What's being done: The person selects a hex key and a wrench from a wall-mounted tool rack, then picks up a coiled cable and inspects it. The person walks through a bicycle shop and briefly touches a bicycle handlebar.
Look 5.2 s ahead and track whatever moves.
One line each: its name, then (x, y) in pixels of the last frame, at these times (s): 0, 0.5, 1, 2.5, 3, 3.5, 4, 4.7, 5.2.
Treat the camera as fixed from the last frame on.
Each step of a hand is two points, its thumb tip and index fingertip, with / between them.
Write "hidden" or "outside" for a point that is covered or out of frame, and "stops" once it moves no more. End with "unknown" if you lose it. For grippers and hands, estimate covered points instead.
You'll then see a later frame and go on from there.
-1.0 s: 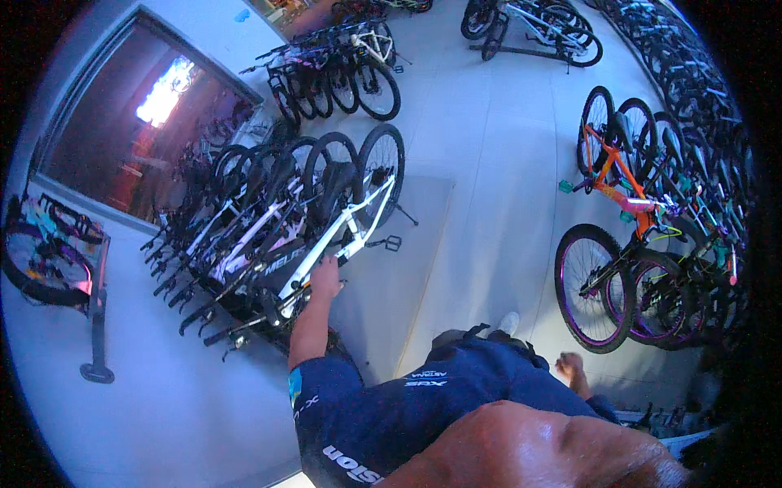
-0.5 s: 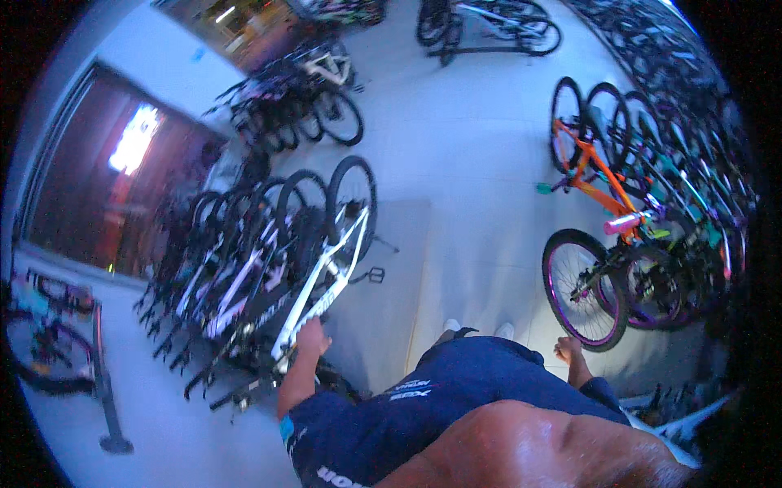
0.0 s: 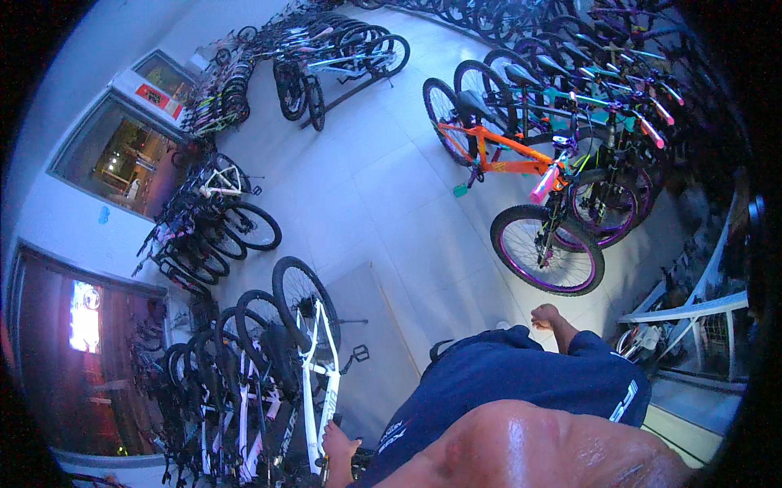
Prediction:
left hand: (359, 440)/(330, 424) (360, 440)/(332, 424) (362, 438)/(330, 422) (359, 439)/(330, 419) (344, 415)/(335, 412) stops

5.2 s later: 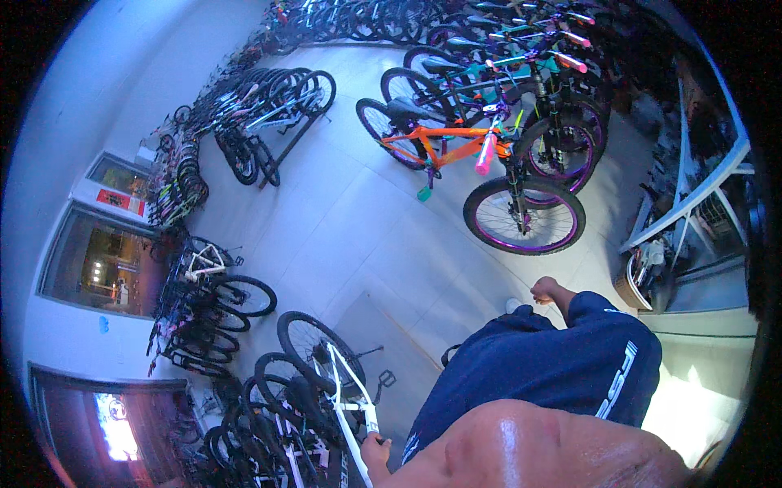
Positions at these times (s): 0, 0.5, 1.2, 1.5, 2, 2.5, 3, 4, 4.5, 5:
left hand: (390, 442)/(378, 440) (391, 440)/(378, 440) (394, 440)/(381, 439) (394, 439)/(384, 438) (399, 436)/(388, 435) (401, 415)/(395, 418) (436, 364)/(428, 360) (476, 144)/(503, 156) (538, 141)/(544, 149) (556, 123)/(569, 123)
right hand: (531, 290)/(534, 299) (535, 295)/(538, 303) (529, 287)/(532, 289) (535, 288)/(537, 287) (531, 283)/(535, 283) (545, 301)/(549, 298) (569, 328)/(569, 333) (585, 351)/(586, 354) (586, 320)/(584, 321) (578, 346)/(579, 347)

